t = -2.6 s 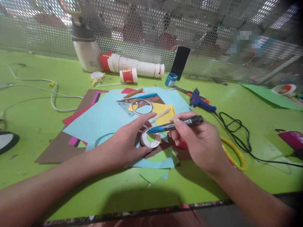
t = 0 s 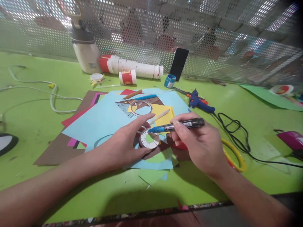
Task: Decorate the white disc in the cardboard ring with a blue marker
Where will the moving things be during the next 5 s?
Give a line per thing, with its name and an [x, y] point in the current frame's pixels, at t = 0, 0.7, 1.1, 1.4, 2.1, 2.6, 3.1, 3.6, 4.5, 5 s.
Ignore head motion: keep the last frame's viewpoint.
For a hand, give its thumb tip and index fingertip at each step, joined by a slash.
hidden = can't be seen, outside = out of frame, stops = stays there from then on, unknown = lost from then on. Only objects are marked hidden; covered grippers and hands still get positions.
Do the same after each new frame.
black marker with blue tip: [176, 126] [175, 127] [175, 127] [174, 127] [174, 126] [175, 126] [184, 123] [178, 126] stops
right hand: [174, 123]/[172, 126] [172, 123]/[171, 126] [172, 124]/[171, 126] [172, 124]/[171, 126] [171, 124]/[171, 126] [175, 121]/[174, 124] [185, 116]/[181, 122] [174, 122]/[174, 125] [176, 122]/[175, 125] [173, 123]/[173, 126]

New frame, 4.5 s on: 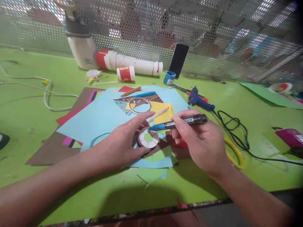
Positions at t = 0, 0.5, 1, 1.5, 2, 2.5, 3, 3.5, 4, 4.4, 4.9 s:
black marker with blue tip: [177, 124] [176, 125] [174, 125] [174, 126] [194, 118] [183, 121] [178, 125] [175, 127] [173, 127] [172, 131] [173, 131]
right hand: [176, 120]/[175, 123] [173, 121]/[173, 124] [170, 122]/[171, 124] [167, 124]/[170, 125] [196, 110]/[190, 115] [182, 117]/[178, 120] [173, 122]/[172, 125] [170, 124]/[170, 126] [168, 125]/[168, 128] [164, 131]/[164, 130] [163, 131]/[167, 132]

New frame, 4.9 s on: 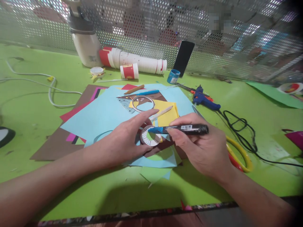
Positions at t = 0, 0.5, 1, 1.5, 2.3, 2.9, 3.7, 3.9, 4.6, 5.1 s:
black marker with blue tip: [178, 130] [187, 126] [182, 126] [181, 126] [183, 126] [181, 126] [180, 126] [184, 123] [214, 108] [216, 102]
right hand: [167, 130]/[172, 131] [181, 121]/[181, 125] [176, 123]/[177, 128] [175, 124]/[176, 128] [176, 122]/[176, 126] [174, 122]/[175, 127] [170, 123]/[174, 126] [180, 115]/[182, 125] [217, 97]/[207, 105] [205, 104]/[200, 94]

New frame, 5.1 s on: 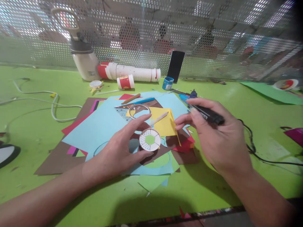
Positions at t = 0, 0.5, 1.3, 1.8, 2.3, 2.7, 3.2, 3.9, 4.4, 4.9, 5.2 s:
black marker with blue tip: [201, 110] [186, 120] [183, 125] [180, 129] [184, 126] [184, 119] [196, 109] [182, 119] [177, 122] [266, 87] [224, 100]
cardboard ring with white disc: [150, 140] [149, 139] [147, 137] [143, 134] [144, 135] [144, 134] [144, 133] [147, 137] [151, 140] [145, 134] [145, 135]
left hand: [150, 148]/[151, 116] [150, 146]/[149, 116] [149, 145]/[146, 114] [147, 142]/[146, 117] [147, 143]/[146, 123] [146, 142]/[146, 118] [146, 142]/[146, 115] [148, 146]/[149, 114] [150, 151]/[154, 117] [145, 144]/[148, 113] [144, 144]/[148, 114]
right hand: [192, 112]/[187, 103] [175, 127]/[172, 118] unknown

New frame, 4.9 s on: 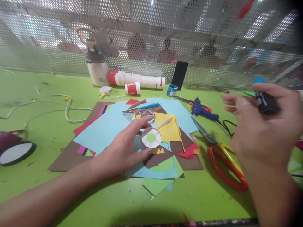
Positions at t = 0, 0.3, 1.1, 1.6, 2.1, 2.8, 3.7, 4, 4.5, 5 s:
black marker with blue tip: [264, 97] [226, 108] [209, 112] [209, 112] [209, 110] [177, 128] [219, 73] [190, 73] [177, 83] [184, 77]
cardboard ring with white disc: [151, 137] [151, 138] [150, 137] [151, 137] [154, 141] [156, 146] [154, 145] stops
left hand: [150, 147]/[155, 117] [149, 147]/[155, 118] [150, 146]/[154, 118] [153, 145]/[154, 120] [153, 149]/[157, 123] [160, 157]/[163, 128] [151, 153]/[156, 128] [149, 152]/[156, 127] [147, 154]/[156, 127] [149, 151]/[155, 128]
right hand: [234, 100]/[247, 86] [213, 109]/[215, 100] [211, 107]/[205, 108] [212, 107]/[211, 110] [206, 108]/[202, 103] [164, 143]/[167, 131] [217, 66]/[212, 71] [187, 65]/[189, 64] [174, 79]/[176, 78] [183, 70]/[185, 71]

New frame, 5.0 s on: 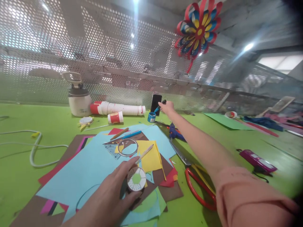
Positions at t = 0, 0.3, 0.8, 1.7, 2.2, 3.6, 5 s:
black marker with blue tip: [160, 107] [173, 109] [174, 139] [169, 166] [168, 177] [163, 186] [158, 192]
left hand: [133, 187]/[138, 160] [135, 185]/[137, 157] [138, 182]/[136, 154] [140, 191]/[138, 156] [141, 193]/[141, 157] [140, 195]/[142, 157] [138, 193]/[143, 158]
right hand: [159, 102]/[160, 102] [174, 104]/[173, 105] [182, 127]/[181, 139] [167, 163]/[169, 164] [162, 176]/[161, 175] [154, 188]/[154, 180] [152, 198]/[150, 186]

